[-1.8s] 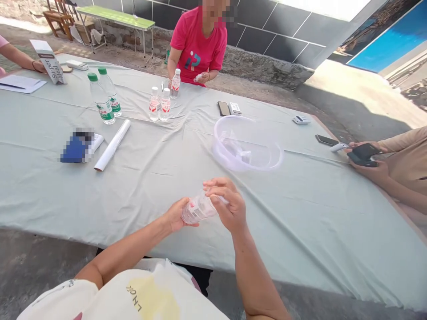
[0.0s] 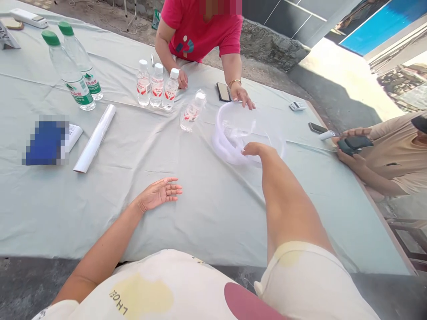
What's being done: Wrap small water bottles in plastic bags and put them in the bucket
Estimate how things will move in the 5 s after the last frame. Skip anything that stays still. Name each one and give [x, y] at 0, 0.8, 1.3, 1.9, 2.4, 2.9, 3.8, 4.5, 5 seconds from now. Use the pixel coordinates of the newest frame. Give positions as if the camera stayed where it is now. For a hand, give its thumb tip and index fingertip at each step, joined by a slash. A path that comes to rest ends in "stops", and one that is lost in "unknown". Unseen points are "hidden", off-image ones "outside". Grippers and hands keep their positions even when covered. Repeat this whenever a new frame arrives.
clear plastic wrap sheet: hidden [179, 187] [179, 199] [182, 201] [174, 203] [168, 198] [182, 200] [181, 212] [178, 202]
left hand: [170, 179]/[177, 179] [179, 198]/[177, 196] [181, 203]/[170, 206] [179, 206]/[169, 209] [168, 205]/[159, 206] [151, 200]/[144, 204] [169, 196]/[168, 200] [168, 196]/[170, 191] [162, 191]/[165, 192]
right hand: [245, 127]/[245, 142] [181, 208]/[183, 203] [181, 207]/[181, 210] [189, 205]/[187, 205] [176, 204]/[174, 207] [174, 199]/[176, 193] [186, 203]/[186, 190] [172, 209]/[168, 202] [175, 203]/[176, 202]

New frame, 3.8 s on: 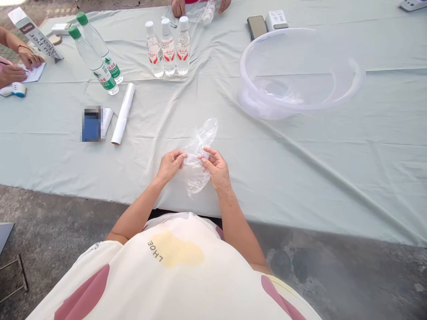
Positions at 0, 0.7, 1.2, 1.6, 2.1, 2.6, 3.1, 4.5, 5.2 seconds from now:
small water bottle with red label: [183, 47] [183, 47] [183, 47] [183, 47] [183, 47] [183, 47] [183, 47] [181, 64] [183, 162]
clear plastic wrap sheet: [199, 157] [199, 169] [196, 161] [195, 159] [196, 160] [197, 148] [199, 158] [202, 162] [203, 163]
left hand: [186, 155]/[186, 159] [185, 156]/[188, 152] [180, 152]/[184, 155] [179, 149]/[181, 155] [164, 151]/[165, 155] [178, 156]/[189, 149] [183, 175]/[183, 147] [188, 176]/[181, 146] [183, 177]/[181, 145]
right hand: [202, 158]/[203, 149] [188, 164]/[187, 161] [191, 160]/[195, 161] [190, 165]/[190, 166] [231, 161]/[232, 160] [215, 149]/[214, 147] [216, 145]/[226, 143] [183, 70]/[184, 72] [183, 151]/[189, 151]

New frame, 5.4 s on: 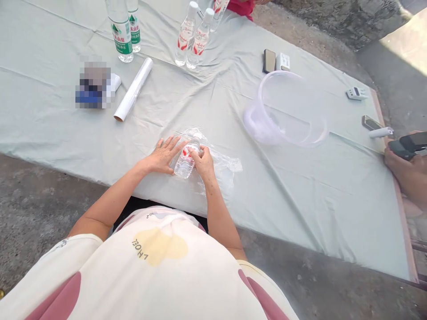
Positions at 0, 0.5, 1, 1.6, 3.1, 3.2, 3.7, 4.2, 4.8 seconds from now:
small water bottle with red label: [187, 158] [185, 158] [198, 157] [203, 158] [238, 166] [238, 166] [244, 175] [260, 179] [229, 135]
clear plastic wrap sheet: [207, 165] [206, 165] [220, 168] [226, 164] [248, 168] [250, 167] [256, 181] [269, 184] [235, 131]
left hand: [174, 171]/[185, 142] [169, 167]/[171, 169] [195, 178]/[194, 176] [196, 178]/[196, 177] [244, 213]/[249, 209] [250, 215]/[253, 215] [247, 216]/[248, 220] [214, 175]/[217, 188] [200, 132]/[201, 133]
right hand: [190, 148]/[195, 148] [187, 147]/[196, 145] [201, 154]/[201, 154] [222, 132]/[220, 134] [244, 151]/[250, 144] [251, 151]/[253, 142] [244, 155]/[241, 154] [271, 159]/[269, 154] [244, 131]/[236, 137]

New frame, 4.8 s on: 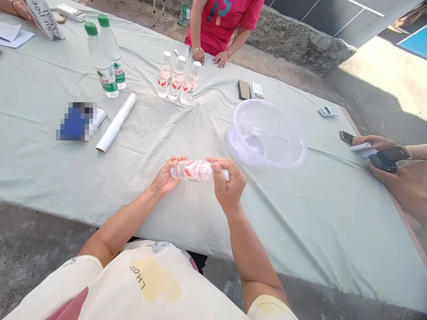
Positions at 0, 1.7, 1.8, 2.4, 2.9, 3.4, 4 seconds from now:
small water bottle with red label: [199, 171] [204, 63] stops
clear plastic wrap sheet: [197, 171] [205, 65] stops
clear plastic wrap sheet: hidden hidden hidden [254, 154] [190, 195] [185, 197] [181, 195]
left hand: [179, 162]/[180, 162] [184, 164]/[189, 162] [184, 164]/[189, 162] [186, 168]/[192, 167] [190, 183]/[186, 182] [172, 174]/[166, 172] [154, 169]/[154, 170]
right hand: [215, 165]/[210, 169] [244, 147]/[245, 143] [244, 147]/[246, 143] [254, 154]/[254, 148] [192, 189]/[189, 184] [196, 192]/[200, 190] [238, 194]/[238, 194]

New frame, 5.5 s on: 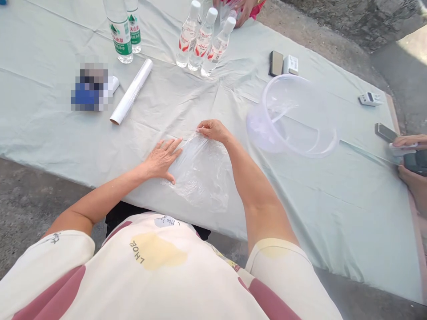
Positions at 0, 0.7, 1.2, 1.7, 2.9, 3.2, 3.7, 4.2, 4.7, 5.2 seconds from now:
small water bottle with red label: [217, 49] [217, 49] [218, 49] [206, 143] [187, 162] [186, 162] [191, 161] [202, 161] [208, 164] [225, 170]
clear plastic wrap sheet: [199, 173] [201, 166] [202, 168] [199, 170] [198, 168] [201, 166] [208, 167] [212, 165] [215, 171] [225, 174]
left hand: [174, 182]/[184, 152] [174, 184]/[189, 151] [174, 183]/[187, 148] [174, 181]/[188, 146] [167, 167]/[162, 166] [167, 170]/[165, 174] [183, 176]/[183, 177] [200, 194]/[203, 185] [209, 204]/[209, 201] [216, 235]/[226, 230]
right hand: [196, 131]/[197, 134] [193, 124]/[196, 125] [209, 58]/[218, 48] [210, 135]/[200, 144] [185, 164]/[198, 156] [175, 178]/[197, 153] [184, 183]/[195, 160] [200, 153]/[198, 149] [212, 148]/[213, 154] [241, 156]/[246, 149]

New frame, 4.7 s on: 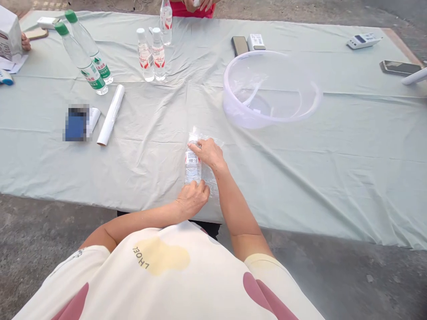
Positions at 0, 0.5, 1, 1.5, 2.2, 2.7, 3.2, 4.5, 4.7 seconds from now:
small water bottle with red label: [193, 160] [211, 161] [210, 163] [214, 168] [201, 159] [192, 119] hidden [176, 157] [179, 160]
clear plastic wrap sheet: [200, 164] [213, 165] [211, 167] [214, 168] [195, 158] [184, 123] hidden [169, 156] [171, 159]
left hand: [202, 197]/[203, 194] [217, 227]/[227, 220] [215, 204]/[218, 206] [196, 175]/[216, 194] [181, 154]/[182, 158] [167, 138]/[173, 133] [172, 141]/[177, 139] [168, 150]/[173, 152] [170, 151]/[173, 157]
right hand: [190, 144]/[195, 149] [220, 143]/[225, 136] [206, 141]/[207, 144] [220, 145]/[222, 143] [211, 145]/[213, 146] [196, 97]/[202, 104] unknown

